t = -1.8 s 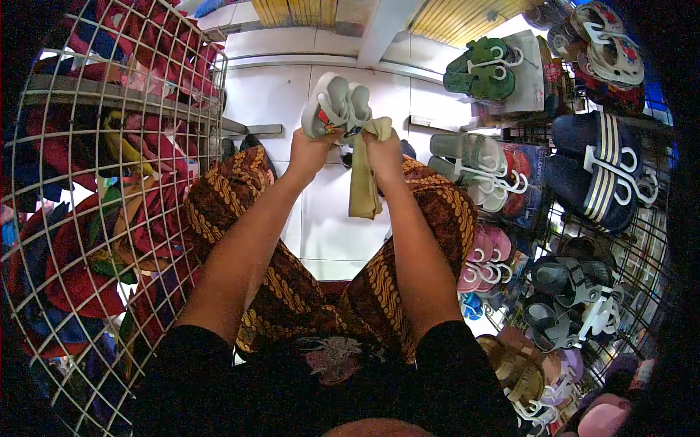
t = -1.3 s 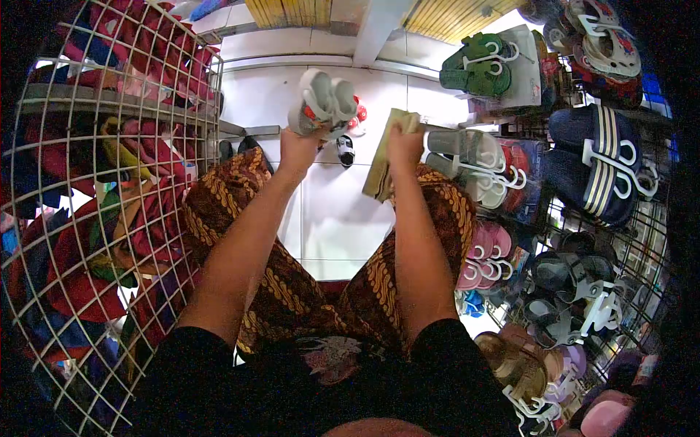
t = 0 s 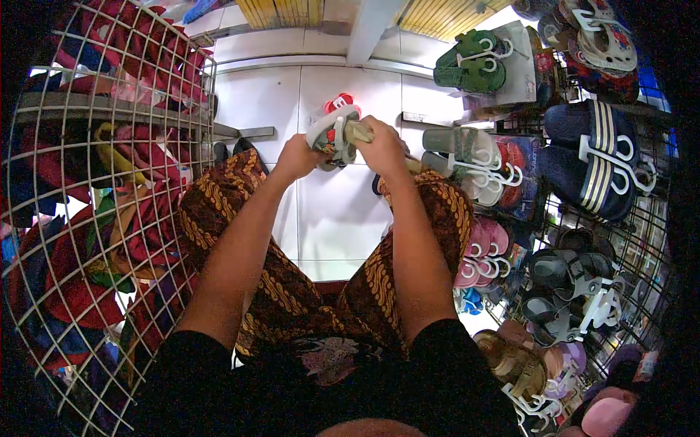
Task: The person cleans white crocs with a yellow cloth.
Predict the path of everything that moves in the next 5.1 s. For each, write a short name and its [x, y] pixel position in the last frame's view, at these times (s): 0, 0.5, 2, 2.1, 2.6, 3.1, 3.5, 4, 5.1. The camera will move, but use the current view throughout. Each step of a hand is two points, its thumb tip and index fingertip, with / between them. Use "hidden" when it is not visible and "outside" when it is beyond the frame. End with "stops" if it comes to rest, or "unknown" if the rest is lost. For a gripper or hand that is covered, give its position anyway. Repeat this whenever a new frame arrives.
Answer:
pair of small white crocs with charms: [332, 137] [329, 136] [331, 132] [339, 138] [333, 123] [334, 125] [331, 130] [332, 135] [334, 114]
yellow cloth: [360, 133] [354, 133] [359, 126] [378, 119] [374, 119] [380, 121] [372, 120] [381, 118] [378, 148]
left hand: [328, 157]/[325, 146] [325, 159]/[317, 148] [334, 152]/[334, 142] [333, 155]/[335, 145] [332, 145]/[333, 134] [327, 145]/[330, 133] [330, 146]/[330, 138] [320, 155]/[319, 143] [330, 137]/[333, 130]
right hand: [357, 139]/[363, 122] [352, 138]/[360, 127] [365, 126]/[377, 117] [374, 122]/[386, 117] [365, 123]/[378, 113] [364, 128]/[381, 120] [356, 125]/[374, 116] [361, 117]/[375, 110] [372, 111]/[380, 120]

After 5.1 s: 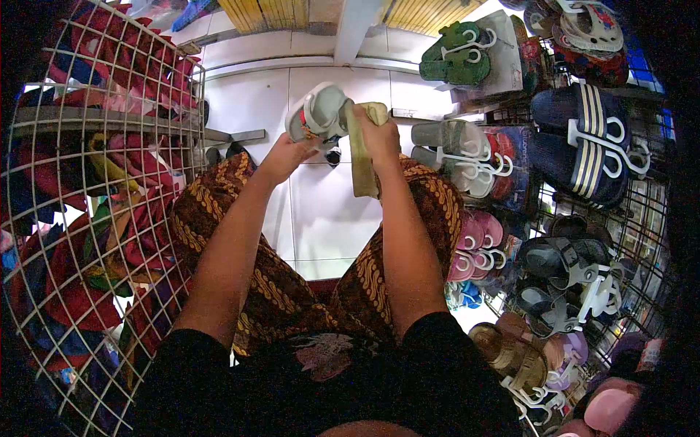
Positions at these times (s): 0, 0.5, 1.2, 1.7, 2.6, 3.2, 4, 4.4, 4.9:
pair of small white crocs with charms: [319, 114] [326, 133] [305, 130] [310, 129] [308, 129] [316, 141] [318, 118] stops
yellow cloth: [363, 144] [375, 117] [333, 142] [338, 143] [339, 126] [337, 134] [350, 117] [364, 110] [363, 116]
left hand: [316, 136]/[319, 129] [303, 125]/[318, 123] [283, 120]/[299, 120] [302, 124]/[313, 127] [311, 125]/[311, 119] [305, 118]/[313, 120] [315, 106]/[330, 126] [313, 112]/[328, 127] [315, 113]/[324, 127]
right hand: [355, 108]/[364, 117] [373, 111]/[384, 108] [326, 126]/[325, 116] [330, 121]/[318, 118] [325, 129]/[328, 121] [330, 147]/[334, 134] [343, 118]/[351, 108] stops

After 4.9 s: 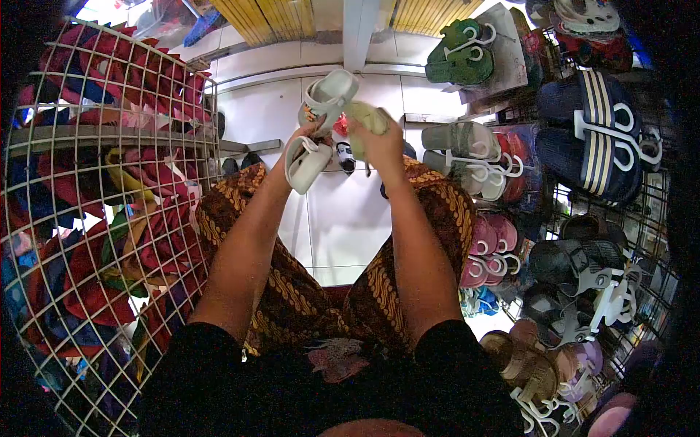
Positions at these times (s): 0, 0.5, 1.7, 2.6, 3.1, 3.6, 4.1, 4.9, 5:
pair of small white crocs with charms: [318, 130] [314, 128] [311, 108] [322, 114] [325, 130] [385, 291] [377, 271] [376, 259] [377, 259]
yellow cloth: [364, 122] [346, 129] [375, 130] [355, 148] [375, 166] [401, 329] [398, 307] [431, 334] [440, 358]
left hand: [318, 122]/[328, 135] [317, 119]/[326, 132] [301, 111]/[307, 121] [304, 115]/[317, 110] [299, 144]/[312, 132] [357, 290]/[388, 271] [366, 273]/[383, 259] [361, 255]/[376, 245] [361, 254]/[377, 246]
right hand: [347, 125]/[354, 114] [345, 131]/[350, 116] [374, 121]/[378, 114] [378, 110]/[359, 106] [396, 121]/[377, 119] [451, 312]/[434, 290] [433, 284]/[421, 269] [457, 331]/[464, 309] [437, 354]/[452, 334]

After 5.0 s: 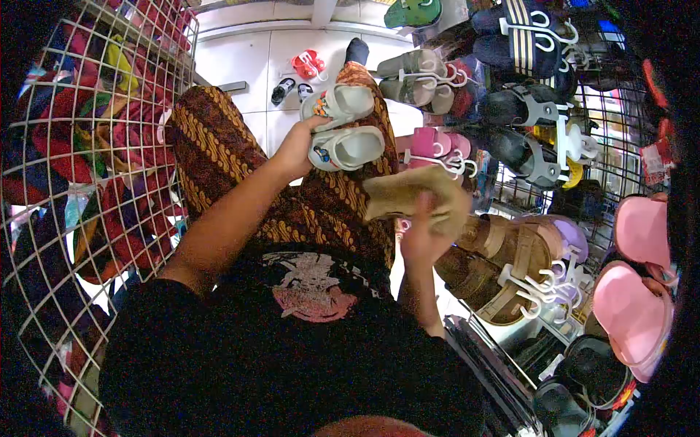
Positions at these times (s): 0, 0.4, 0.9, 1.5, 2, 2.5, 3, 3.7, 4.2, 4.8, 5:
pair of small white crocs with charms: [341, 128] [341, 129] [341, 133] [346, 132] [351, 157] [343, 151] [343, 157] [338, 156] [335, 152] [278, 4] [288, 23]
yellow cloth: [418, 197] [443, 207] [404, 155] [458, 183] [373, 213] [393, 219] [353, 198] [357, 194] [346, 169] [289, 11] [299, 28]
left hand: [326, 119]/[341, 119] [326, 120]/[340, 120] [332, 126]/[339, 124] [331, 126]/[337, 121] [336, 145]/[346, 137] [325, 138]/[338, 125] [323, 132]/[338, 122] [326, 133]/[340, 121] [315, 126]/[316, 106] outside [276, 7]/[282, 11]
right hand: [413, 186]/[424, 168] [401, 184]/[400, 163] [379, 154]/[383, 139] [418, 162]/[436, 143] [376, 189]/[372, 168] [372, 209]/[375, 179] [379, 193]/[382, 167] [382, 200]/[382, 173] [375, 172]/[369, 143] [313, 23]/[303, 4] [314, 37]/[311, 20]

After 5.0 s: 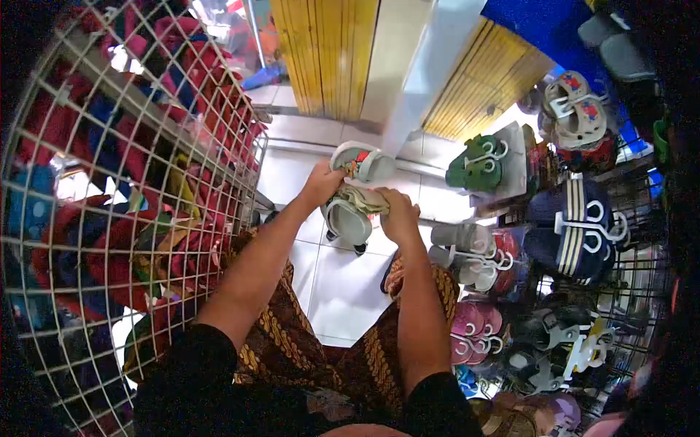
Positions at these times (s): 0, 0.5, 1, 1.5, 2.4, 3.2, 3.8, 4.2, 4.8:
pair of small white crocs with charms: [354, 191] [354, 188] [362, 183] [350, 163] [350, 164] [364, 167] [363, 157] [364, 156] [345, 159]
yellow cloth: [364, 199] [369, 197] [372, 193] [375, 174] [382, 176] [401, 170] [388, 176] [407, 173] [175, 348]
left hand: [345, 170]/[350, 173] [341, 170]/[345, 175] [346, 163]/[349, 172] [343, 162]/[351, 163] [352, 167]/[357, 164] [362, 163]/[368, 166] [352, 156]/[363, 160] [355, 151]/[373, 157] [335, 145]/[356, 146]
right hand: [377, 212]/[377, 191] [387, 205]/[379, 190] [386, 203]/[380, 187] [386, 196]/[389, 162] [387, 192]/[391, 166] [399, 185]/[405, 170] [380, 189]/[386, 174] [388, 176]/[385, 174] [235, 326]/[223, 316]

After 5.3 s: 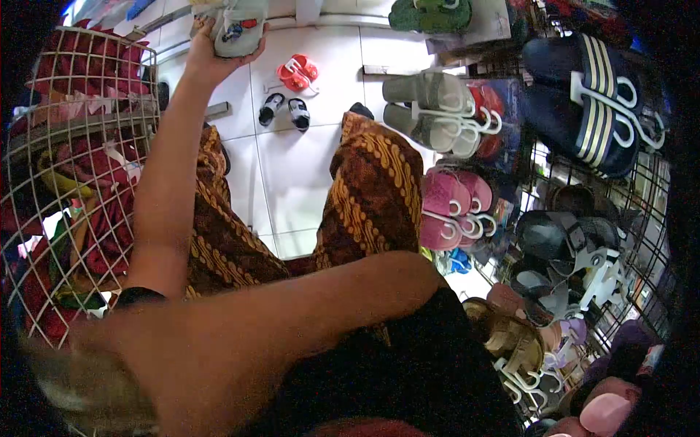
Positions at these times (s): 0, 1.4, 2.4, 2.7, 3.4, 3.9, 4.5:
pair of small white crocs with charms: [233, 26] [211, 21] [231, 14] [231, 15] [220, 17] stops
yellow cloth: [87, 388] [295, 38] [275, 39] [263, 48] [264, 37] [263, 49] [259, 36]
left hand: [212, 12]/[245, 8] [197, 25]/[230, 7] [218, 14]/[246, 9] [215, 16]/[245, 12] [207, 16]/[239, 3] [203, 24]/[227, 13] [203, 19]/[232, 5]
right hand: [146, 336]/[135, 308] [282, 43]/[293, 27] [296, 41]/[268, 27] [279, 52]/[260, 32] [273, 52]/[272, 24] [274, 53]/[276, 27] [260, 55]/[271, 42]

